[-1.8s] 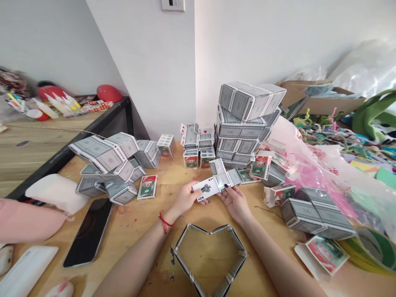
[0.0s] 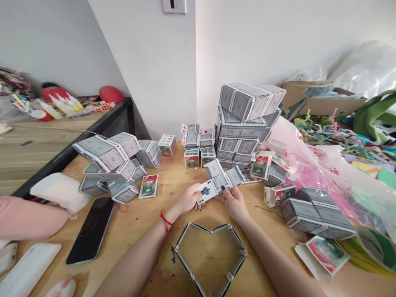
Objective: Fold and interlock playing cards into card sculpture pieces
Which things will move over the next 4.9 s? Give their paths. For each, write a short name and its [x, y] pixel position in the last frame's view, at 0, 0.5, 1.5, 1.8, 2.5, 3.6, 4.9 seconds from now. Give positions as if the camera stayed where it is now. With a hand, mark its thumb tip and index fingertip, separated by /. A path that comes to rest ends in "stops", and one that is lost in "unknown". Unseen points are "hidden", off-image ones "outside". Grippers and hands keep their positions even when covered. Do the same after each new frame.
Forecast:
ace of spades playing card: [207, 191] [206, 190] [195, 188] [195, 190] [195, 191] [196, 192] [198, 192]
T-shaped interlocked card piece: [223, 177] [223, 175] [217, 186] [217, 187] [217, 188] stops
left hand: [205, 193]/[206, 194] [205, 192]/[206, 193] [197, 188]/[199, 188] [198, 191]/[202, 191] [199, 191]/[200, 195] [201, 190]/[202, 195] [205, 190]/[201, 201]
right hand: [223, 188]/[224, 185] [223, 188]/[220, 187] [225, 193]/[221, 194] [223, 193]/[219, 189] [224, 194]/[219, 189] [222, 193]/[217, 189] [220, 193]/[215, 189]

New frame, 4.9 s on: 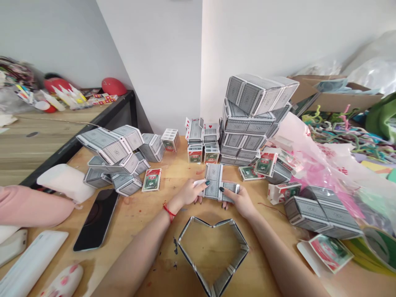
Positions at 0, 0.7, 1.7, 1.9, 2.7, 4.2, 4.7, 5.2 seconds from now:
ace of spades playing card: [201, 187] [200, 189] [200, 189] [200, 187] [199, 188] [199, 182] stops
left hand: [208, 185]/[204, 195] [206, 183]/[201, 195] [208, 189]/[205, 194] [208, 189]/[204, 194] [205, 188]/[201, 196] [202, 179]/[202, 184] stops
right hand: [223, 189]/[218, 184] [224, 189]/[219, 187] [223, 191]/[222, 197] [222, 190]/[221, 197] [226, 184]/[226, 187] [218, 196]/[221, 179] stops

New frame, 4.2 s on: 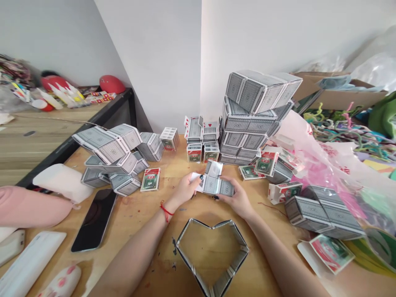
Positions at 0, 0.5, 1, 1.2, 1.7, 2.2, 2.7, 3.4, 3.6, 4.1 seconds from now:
left hand: [201, 179]/[201, 183] [201, 177]/[199, 181] [201, 178]/[201, 181] [201, 178]/[202, 182] [203, 179]/[205, 183] [201, 178]/[199, 185] [204, 183]/[204, 184] [205, 184]/[204, 182] [204, 182]/[204, 182] [206, 186]/[208, 192]
right hand: [217, 196]/[221, 178] [217, 196]/[219, 179] [217, 197]/[220, 181] [217, 198]/[220, 181] [217, 198]/[220, 181] [217, 195]/[222, 172] [222, 189]/[224, 183] [222, 189]/[219, 188] [236, 181]/[225, 177] [226, 187]/[228, 172]

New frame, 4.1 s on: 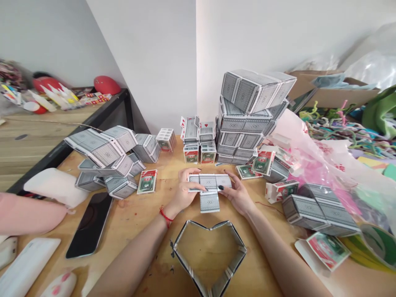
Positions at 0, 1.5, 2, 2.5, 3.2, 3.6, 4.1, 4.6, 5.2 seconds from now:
left hand: [203, 187]/[206, 193] [203, 182]/[207, 182] [205, 183]/[209, 184] [198, 178]/[199, 183] [199, 179]/[200, 183] [199, 179]/[201, 183] [199, 177]/[200, 183] [199, 177]/[198, 186] [190, 173]/[189, 182]
right hand: [224, 187]/[226, 173] [222, 188]/[227, 183] [222, 188]/[226, 181] [223, 189]/[226, 182] [222, 188]/[227, 185] [222, 188]/[227, 185] [222, 187]/[227, 183] [222, 187]/[226, 184] [227, 185]/[232, 181]

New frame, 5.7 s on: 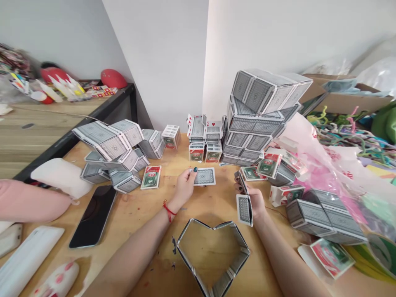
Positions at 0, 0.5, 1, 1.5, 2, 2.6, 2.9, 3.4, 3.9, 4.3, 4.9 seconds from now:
ace of spades playing card: [204, 176] [203, 173] [202, 174] [202, 178] [203, 180] [204, 181] [202, 181] [201, 183] [203, 183] [204, 183] [206, 184]
T-shaped interlocked card piece: [243, 196] [227, 185] [225, 186] [223, 188] [223, 189] [222, 190] [221, 190] stops
left hand: [197, 171]/[198, 177] [200, 173]/[200, 175] [201, 174]/[200, 175] [203, 176]/[200, 179] [203, 179]/[201, 180] [205, 180]/[202, 181] [205, 182]/[205, 177] [203, 183]/[202, 180] [205, 183]/[203, 180] [207, 182]/[204, 182] [211, 183]/[206, 184]
right hand: [243, 192]/[240, 182] [235, 183]/[239, 179] [235, 183]/[240, 180] [234, 185]/[238, 181] [233, 186]/[237, 182] [233, 186]/[236, 183] [231, 186]/[235, 182] [230, 187]/[233, 183] stops

